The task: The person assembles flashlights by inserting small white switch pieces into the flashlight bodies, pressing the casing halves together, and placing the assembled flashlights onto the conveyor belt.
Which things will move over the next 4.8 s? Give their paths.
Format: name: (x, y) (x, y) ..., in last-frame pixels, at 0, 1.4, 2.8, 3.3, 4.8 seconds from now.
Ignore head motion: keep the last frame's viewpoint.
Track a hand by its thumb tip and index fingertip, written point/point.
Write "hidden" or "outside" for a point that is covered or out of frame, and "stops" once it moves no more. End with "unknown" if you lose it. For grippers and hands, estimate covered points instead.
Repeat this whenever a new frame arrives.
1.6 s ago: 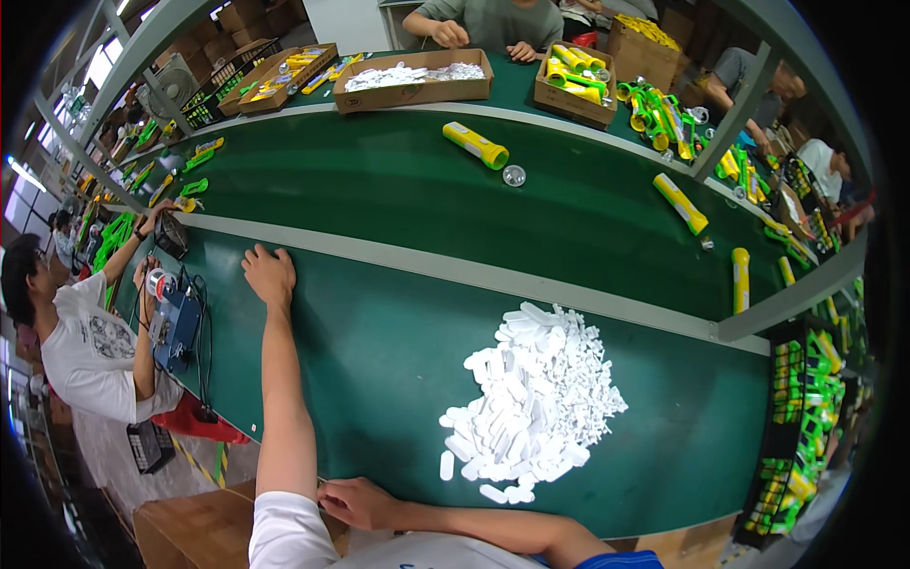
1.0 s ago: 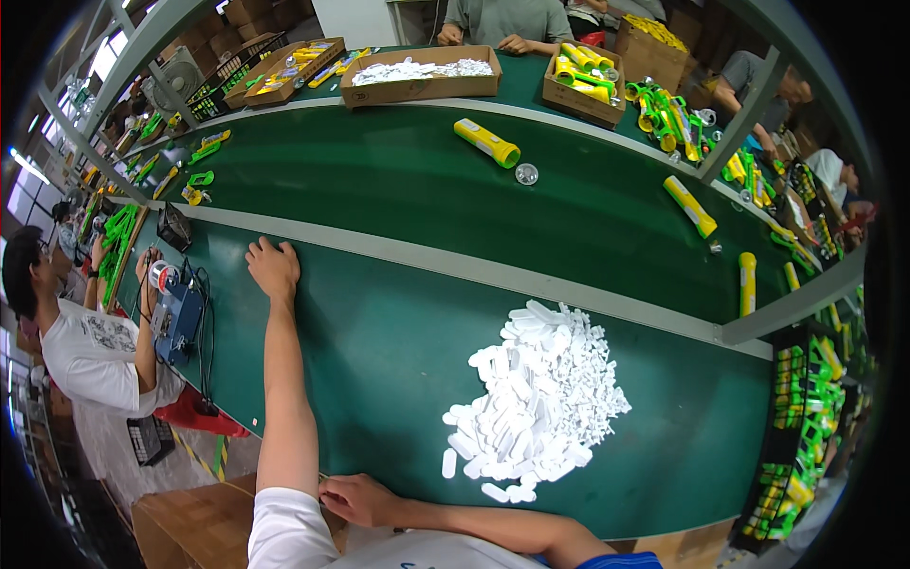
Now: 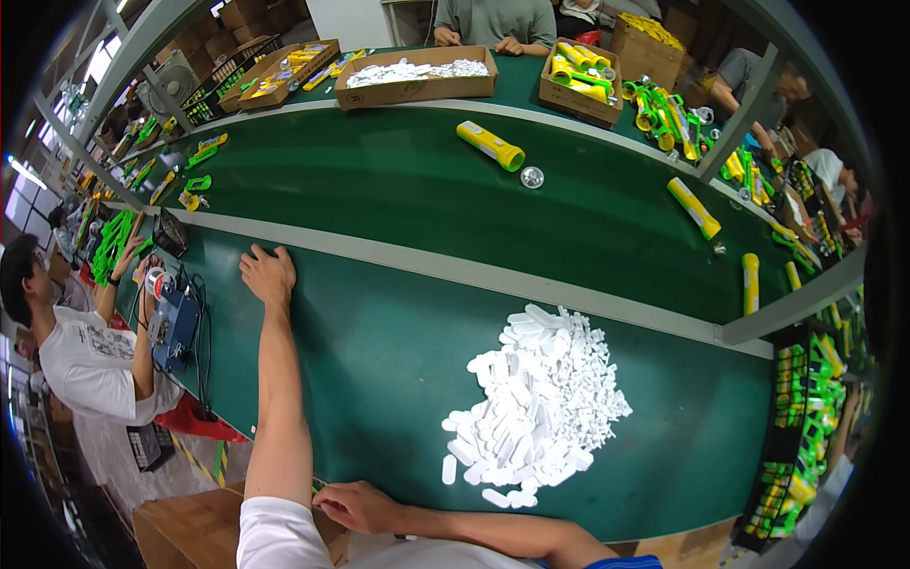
yellow and green flashlight: (491, 145) (491, 145) (491, 145) (491, 145) (525, 152)
yellow casing half with battery and wired reflector: (191, 201) (191, 201) (191, 201) (201, 201) (368, 288)
green casing half with solar panel: (198, 184) (198, 184) (198, 184) (211, 182) (386, 259)
left hand: (276, 249)/(259, 251) (283, 241)/(260, 242) (195, 198)/(185, 191) (227, 198)/(221, 198) (430, 348)/(423, 338)
right hand: (325, 507)/(320, 501) (325, 504)/(319, 500) (342, 476)/(339, 469) (355, 437)/(347, 424) (540, 155)/(548, 146)

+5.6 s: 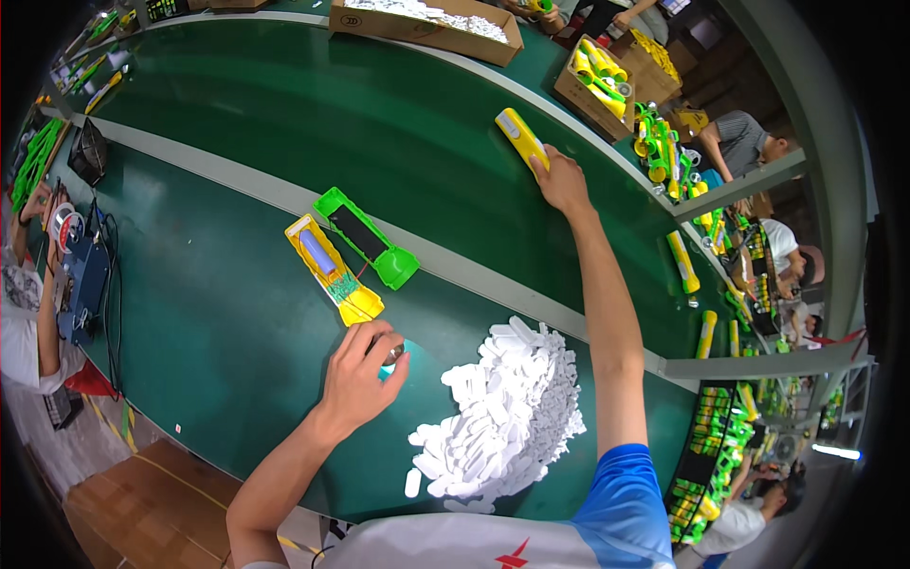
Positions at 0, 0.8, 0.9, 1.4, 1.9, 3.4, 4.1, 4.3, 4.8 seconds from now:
yellow and green flashlight: (528, 147) (539, 251) (522, 279) (563, 309) (564, 327) (503, 381) (504, 330) (507, 322) (526, 304)
left hand: (401, 355)/(399, 344) (453, 328)/(449, 282) (508, 295)/(521, 261) (565, 298)/(577, 286) (571, 313)/(578, 303) (523, 472)/(515, 287) (529, 384)/(519, 266) (520, 361)/(530, 271) (537, 314)/(549, 282)
right hand: (534, 158)/(546, 151) (572, 272)/(529, 252) (560, 300)/(529, 284) (560, 362)/(576, 331) (562, 378)/(578, 359) (563, 401)/(553, 399) (551, 386)/(516, 360) (549, 380)/(517, 352) (555, 355)/(505, 335)

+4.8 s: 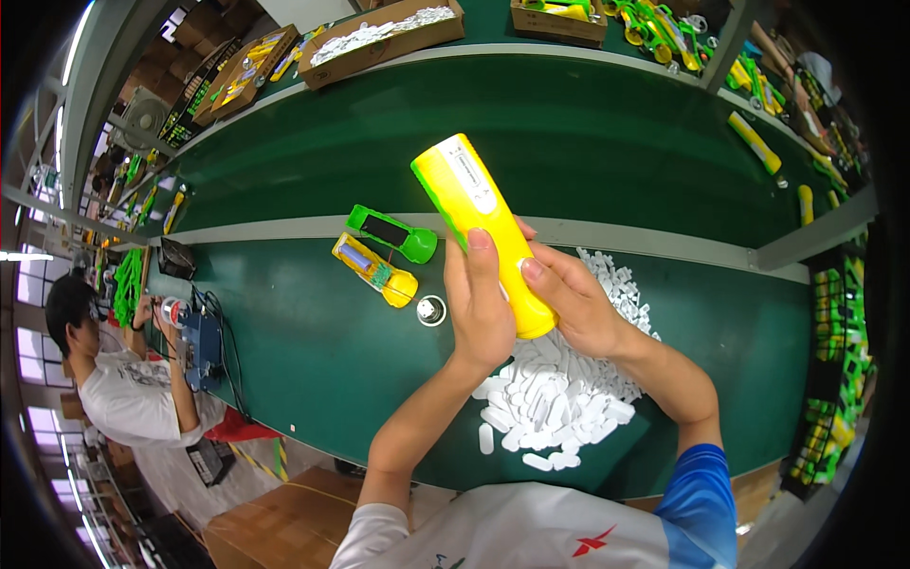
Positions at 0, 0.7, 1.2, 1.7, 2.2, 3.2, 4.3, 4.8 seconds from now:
yellow and green flashlight: (483, 228) (540, 151) (628, 116) (659, 138) stops
yellow casing half with battery and wired reflector: (374, 270) (374, 270) (395, 265) (406, 292) (404, 351) (429, 361) (434, 372) (630, 313)
green casing half with solar panel: (391, 233) (391, 233) (411, 223) (402, 251) (375, 320) (388, 328) (459, 349) (654, 279)
white oval plastic piece: hidden hidden hidden hidden hidden (615, 382) (615, 385) (647, 379)
left hand: (460, 230)/(498, 199) (511, 207)/(502, 191) (355, 199)/(344, 189) (360, 291)/(343, 283) (413, 392)/(394, 397) (400, 370)/(374, 356) (446, 382)/(448, 364) (609, 361)/(639, 309)
right hand: (526, 266)/(484, 264) (578, 154)/(556, 164) (636, 114)/(646, 123) (604, 309)/(601, 294) (625, 398)/(626, 386) (611, 393)/(616, 384) (621, 397)/(618, 377) (649, 404)/(671, 375)

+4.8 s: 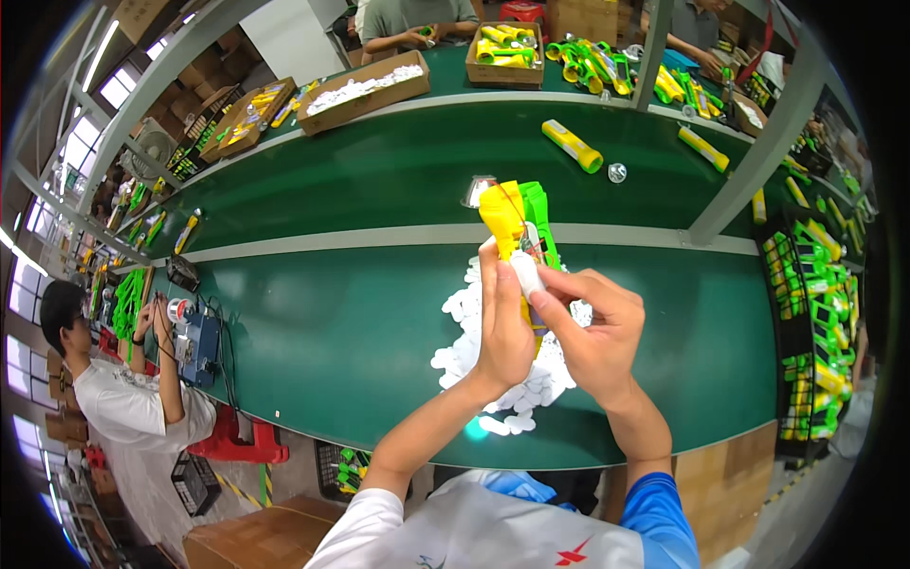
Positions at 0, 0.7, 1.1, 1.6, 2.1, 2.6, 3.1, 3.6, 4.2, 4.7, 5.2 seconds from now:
yellow casing half with battery and wired reflector: (508, 235) (528, 223) (530, 223) (522, 219) (484, 233) (487, 244) (484, 246) (465, 233) (515, 238) (494, 243) (482, 239)
green casing half with solar panel: (542, 228) (551, 213) (549, 214) (550, 217) (528, 225) (531, 219) (524, 225) (506, 225) (548, 214) (530, 220) (510, 220)
white oval plastic piece: (526, 273) (550, 242) (545, 239) (525, 231) (478, 226) (473, 234) (470, 248) (481, 251) (537, 269) (518, 266) (503, 259)
left hand: (495, 265)/(520, 237) (521, 243)/(539, 217) (520, 241)/(538, 216) (517, 239)/(538, 215) (487, 224)/(488, 205) (497, 233)/(509, 224) (486, 241)/(481, 210) (500, 239)/(490, 207) (553, 259)/(525, 225) (538, 253)/(521, 229) (518, 242)/(487, 212)
right hand: (539, 298)/(542, 266) (555, 271)/(561, 244) (551, 267)/(556, 242) (546, 286)/(538, 250) (545, 260)/(540, 225) (545, 260)/(543, 229) (527, 272)/(531, 230) (517, 289)/(523, 234) (562, 292)/(562, 246) (552, 296)/(547, 253) (531, 300)/(527, 257)

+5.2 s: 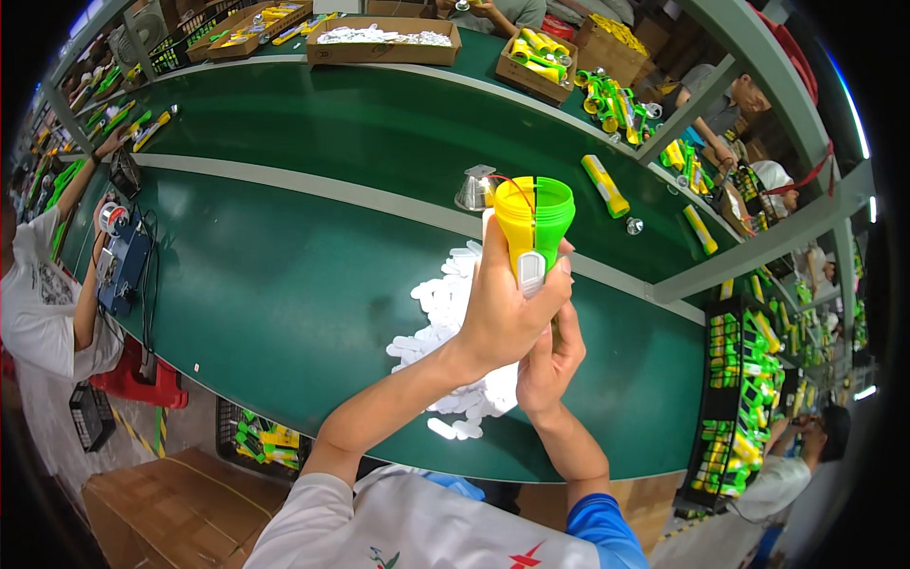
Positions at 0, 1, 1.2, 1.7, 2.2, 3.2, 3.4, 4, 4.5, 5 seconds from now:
yellow casing half with battery and wired reflector: (516, 245) (497, 299) (484, 311) (484, 304) (495, 288) (461, 278) (491, 296) (529, 317) (539, 318) (541, 328)
green casing half with solar panel: (552, 236) (516, 276) (507, 286) (492, 280) hidden hidden hidden (534, 240) (545, 243) (554, 259)
white oval plastic piece: (530, 273) (516, 305) (504, 307) (483, 290) hidden hidden hidden hidden hidden (527, 335)
small white switch piece: hidden hidden hidden hidden hidden hidden (558, 277) (548, 316) (555, 326) (547, 325)
left hand: (565, 264)/(536, 221) (506, 266)/(508, 197) (464, 254)/(486, 236) (406, 214)/(451, 210) (452, 216)/(488, 180) (400, 183)/(459, 169) (442, 201)/(500, 201) (540, 249)/(549, 242) (548, 256)/(560, 248) (571, 286)/(569, 264)
right hand: (542, 320)/(544, 276) (546, 328)/(534, 284) (525, 339)/(517, 290) (496, 337)/(526, 295) (526, 318)/(494, 326) (549, 298)/(551, 295) (562, 285)/(563, 285) (556, 323)/(560, 305) (555, 331)/(563, 316) (542, 338)/(559, 317)

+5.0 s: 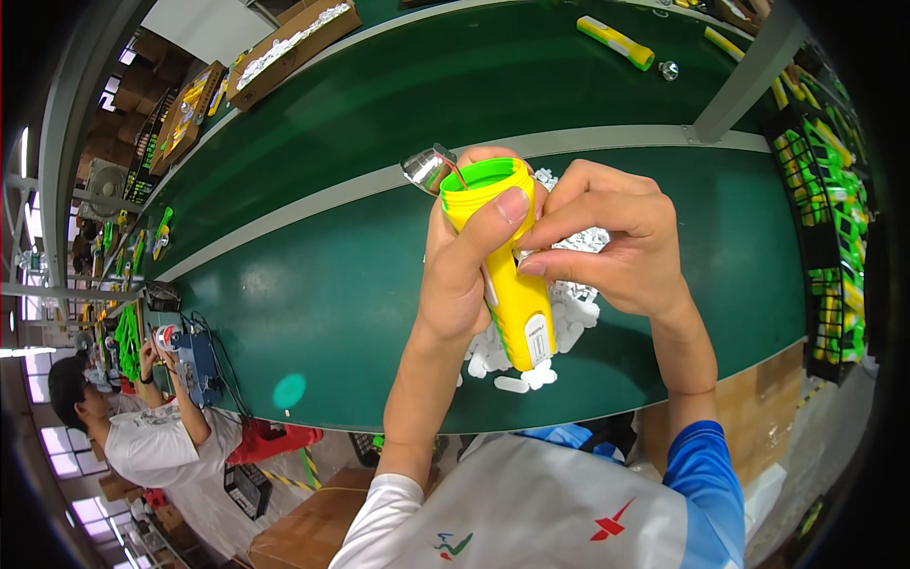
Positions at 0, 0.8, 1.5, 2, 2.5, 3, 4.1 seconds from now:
yellow casing half with battery and wired reflector: (506, 270) (532, 265) (532, 249) (662, 218) (663, 226) (661, 225) (657, 201)
green casing half with solar panel: (481, 175) (497, 179) (515, 265) (646, 212) (649, 224) (648, 223) hidden
white oval plastic piece: (489, 289) (502, 271) (512, 258) (656, 204) (656, 213) (655, 211) hidden
small white switch piece: (523, 257) hidden hidden hidden hidden hidden (661, 191)
left hand: (512, 202)/(517, 166) (562, 190)/(541, 181) (489, 181)/(510, 151) (546, 215)/(543, 187) (576, 225)/(564, 196) stops
right hand: (529, 274)/(532, 242) (544, 252)/(520, 160) (547, 196)/(492, 242) (681, 189)/(652, 200) (680, 194)/(650, 212) (678, 192)/(647, 210) (675, 199)/(650, 182)

